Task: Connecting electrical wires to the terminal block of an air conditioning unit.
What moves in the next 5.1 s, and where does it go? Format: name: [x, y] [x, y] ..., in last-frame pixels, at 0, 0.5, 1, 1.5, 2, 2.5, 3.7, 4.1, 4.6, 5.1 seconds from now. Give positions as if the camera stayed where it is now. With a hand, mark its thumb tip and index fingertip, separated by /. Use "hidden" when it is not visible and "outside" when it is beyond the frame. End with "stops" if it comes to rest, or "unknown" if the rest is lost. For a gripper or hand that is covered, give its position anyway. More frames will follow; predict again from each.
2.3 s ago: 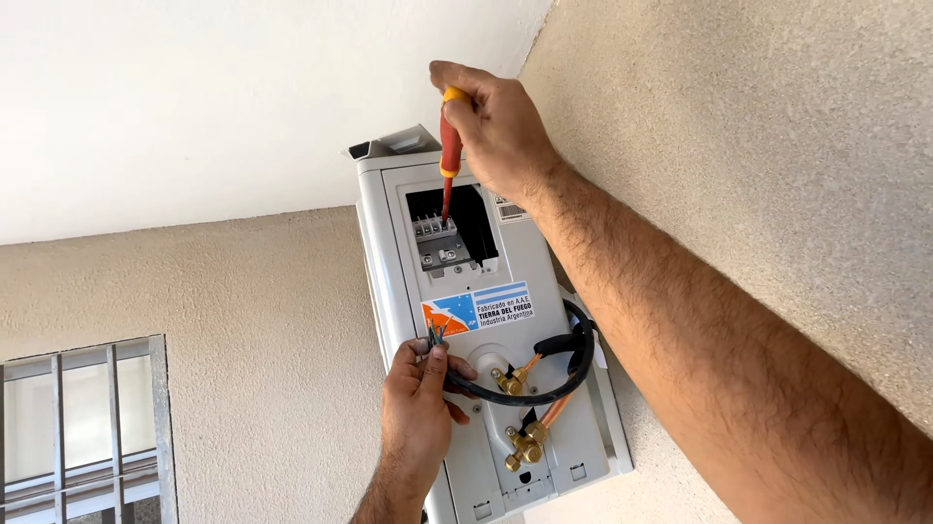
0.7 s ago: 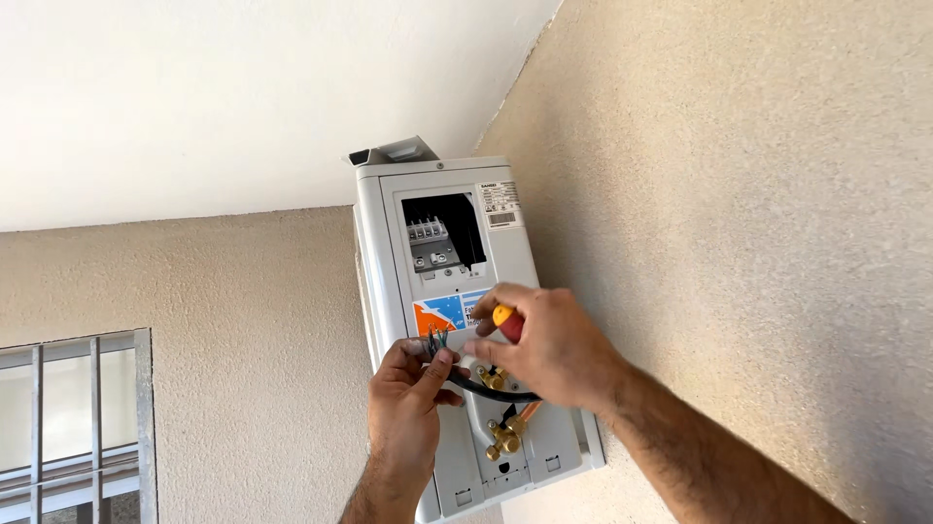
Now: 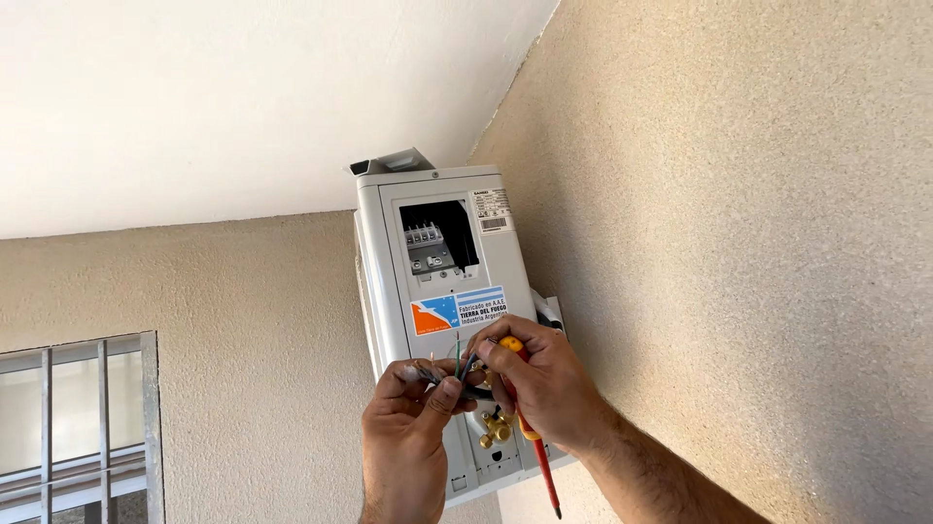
red and yellow screwdriver: [528, 422] [587, 475] [598, 491] [608, 503] hidden hidden hidden outside [679, 523] outside
black multi-wire electrical cable: [475, 392] [488, 389] [510, 378] [511, 371] [519, 372] [527, 376] [539, 383] [530, 384] [534, 384] [522, 382]
left hand: [452, 381]/[450, 375] [480, 395]/[462, 390] [530, 432]/[528, 425] [540, 457]/[541, 462] [547, 462]/[543, 468] [557, 464]/[551, 468] [596, 492]/[593, 445] [601, 499]/[587, 478] [597, 488]/[580, 477] [586, 468]/[569, 451]
right hand: [481, 346]/[475, 361] [495, 357]/[491, 380] [561, 436]/[569, 403] [568, 489]/[568, 488] [577, 484]/[578, 487] [592, 491]/[597, 489] [598, 502]/[602, 481] [640, 487]/[646, 488] [625, 488]/[623, 487] [604, 508]/[606, 477]

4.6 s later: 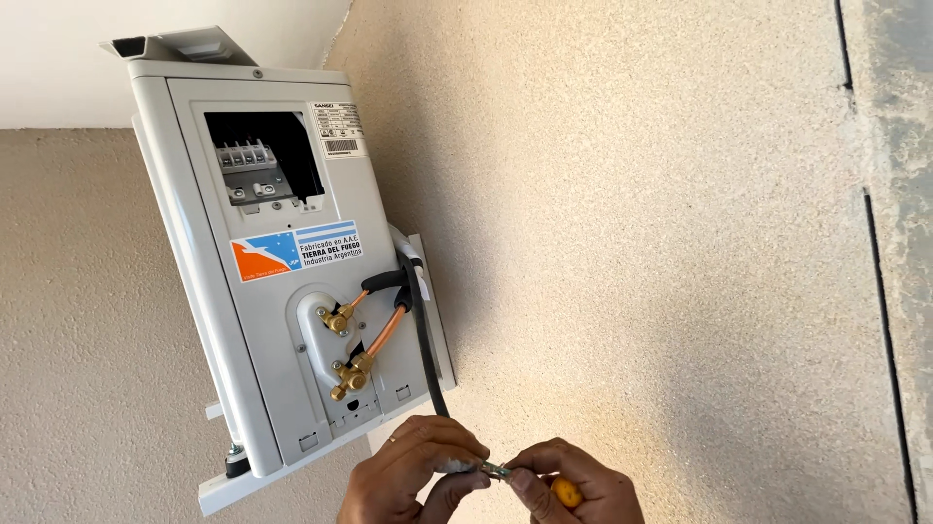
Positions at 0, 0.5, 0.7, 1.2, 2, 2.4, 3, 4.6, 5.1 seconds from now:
red and yellow screwdriver: [566, 493] [558, 513] [559, 516] [568, 504] [552, 519] hidden hidden outside [549, 523]
black multi-wire electrical cable: [429, 371] [416, 370] [418, 374] [426, 379] [422, 382] [421, 382] [423, 379] [427, 388] [437, 389]
left hand: [490, 476]/[474, 467] [480, 454]/[464, 439] [484, 463]/[468, 451] [487, 475]/[477, 461] [498, 514]/[486, 493] [493, 521]/[467, 507] [488, 517]/[463, 503] [488, 523]/[465, 510] outside/[466, 515]
right hand: [517, 468]/[516, 466] [497, 492]/[500, 460] [505, 490]/[506, 469] [523, 474]/[526, 467] [510, 501]/[518, 490] [525, 507]/[523, 483] [501, 513]/[497, 511] [503, 516]/[508, 511] unknown

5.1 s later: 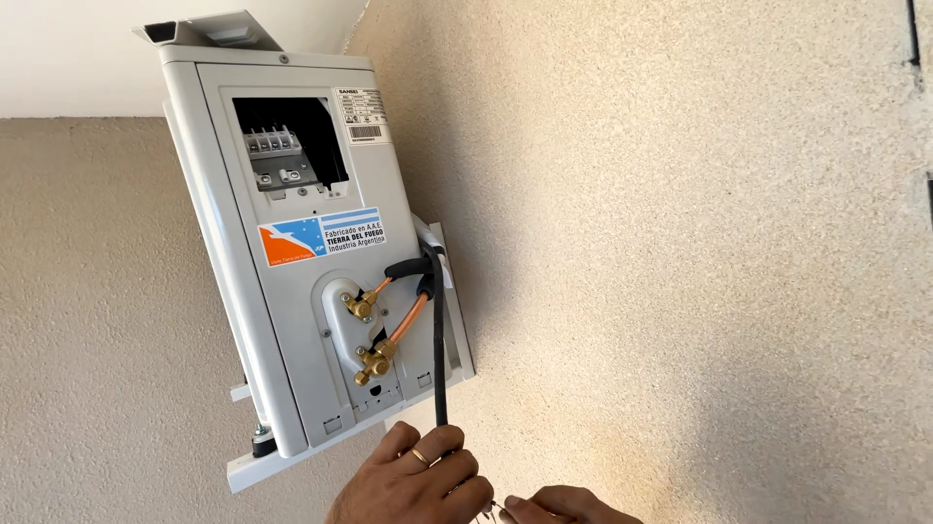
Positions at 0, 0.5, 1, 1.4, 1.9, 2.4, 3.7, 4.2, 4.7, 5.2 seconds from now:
red and yellow screwdriver: [554, 510] [570, 495] [487, 409] [445, 370] hidden hidden [341, 162] [341, 164] [342, 161] [339, 170]
black multi-wire electrical cable: [440, 376] [443, 370] [430, 325] [425, 303] [323, 217] [312, 176] [321, 162] [322, 163] [324, 160] [322, 171]
left hand: [495, 512]/[469, 500] [477, 454]/[465, 456] [377, 365]/[391, 367] [399, 407]/[394, 390] [319, 237]/[311, 222] [269, 159]/[261, 166] [291, 240]/[226, 225] stops

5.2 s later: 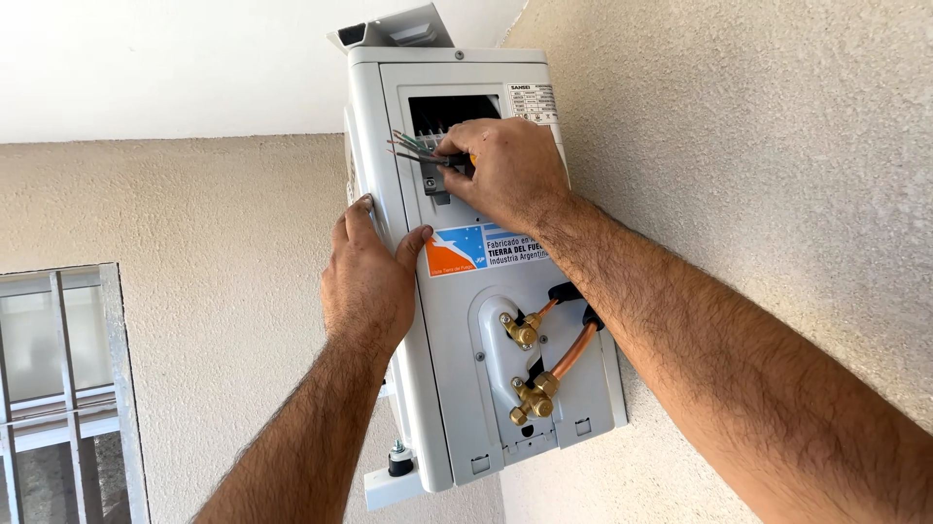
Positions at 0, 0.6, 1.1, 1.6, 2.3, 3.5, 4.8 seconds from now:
red and yellow screwdriver: [471, 159] hidden hidden hidden [433, 13] [413, 44] [421, 34]
black multi-wire electrical cable: [453, 160] [454, 176] [449, 188] [450, 194] [534, 193] [481, 186] [497, 184]
left hand: [421, 233]/[358, 214] [427, 226]/[371, 172] [432, 208]/[413, 196] [426, 216]/[415, 205] [429, 219]/[415, 202] [426, 225]/[414, 206] [433, 222]/[420, 202]
right hand: [444, 173]/[448, 154] [442, 186]/[443, 171] [446, 199]/[454, 156] [457, 207]/[452, 164] [408, 11]/outside [367, 22]/outside [384, 29]/outside

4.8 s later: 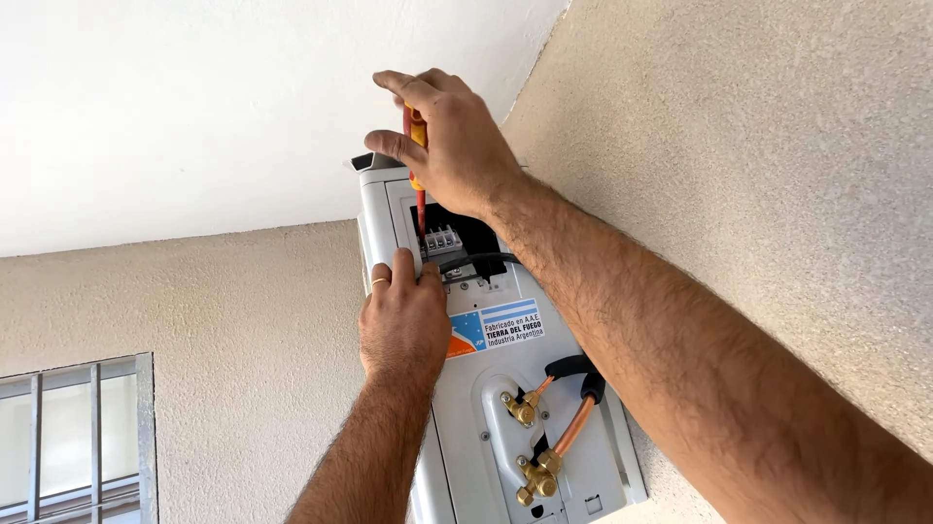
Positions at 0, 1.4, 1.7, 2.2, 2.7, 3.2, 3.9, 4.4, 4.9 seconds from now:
red and yellow screwdriver: [417, 146] [439, 145] [428, 151] [435, 145] [430, 153] [452, 252] [451, 249] [475, 235] [488, 206]
black multi-wire electrical cable: [488, 258] [523, 253] [525, 258] [531, 252] [526, 264] [425, 265] [430, 262] [481, 287] [531, 291]
left hand: [432, 293]/[421, 276] [443, 290]/[425, 258] [445, 293]/[426, 259] [443, 292]/[425, 259] [430, 287]/[407, 253] [414, 272]/[402, 263] [416, 237]/[410, 246] [447, 274]/[437, 258] [448, 261]/[438, 259]
right hand: [387, 144]/[378, 83] [432, 127]/[475, 105] [413, 142]/[440, 112] [419, 149]/[442, 108] [414, 134]/[457, 115] [446, 268]/[447, 241] [428, 271]/[448, 253] [454, 252]/[466, 255] [460, 227]/[462, 214]

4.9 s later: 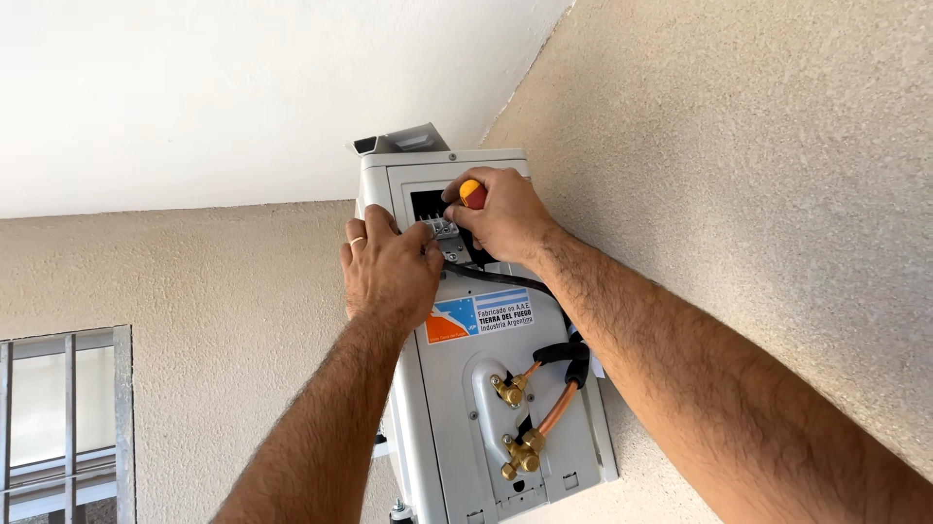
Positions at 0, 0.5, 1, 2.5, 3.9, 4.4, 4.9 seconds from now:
red and yellow screwdriver: [474, 195] [444, 195] [438, 250] [466, 243] [448, 239] [512, 194] [437, 167]
black multi-wire electrical cable: [513, 279] [481, 280] [425, 275] [463, 278] [456, 276] [462, 293] [468, 297]
left hand: [433, 248]/[423, 245] [418, 255]/[405, 254] [405, 263]/[400, 264] [430, 288]/[431, 252] [427, 274]/[425, 276] [413, 264]/[400, 281] [404, 268]/[392, 278]
right hand: [446, 215]/[448, 202] [425, 221]/[438, 206] [435, 256]/[434, 237] [443, 257]/[448, 242] [432, 255]/[438, 238] [495, 226]/[504, 168] [419, 169]/[428, 96]

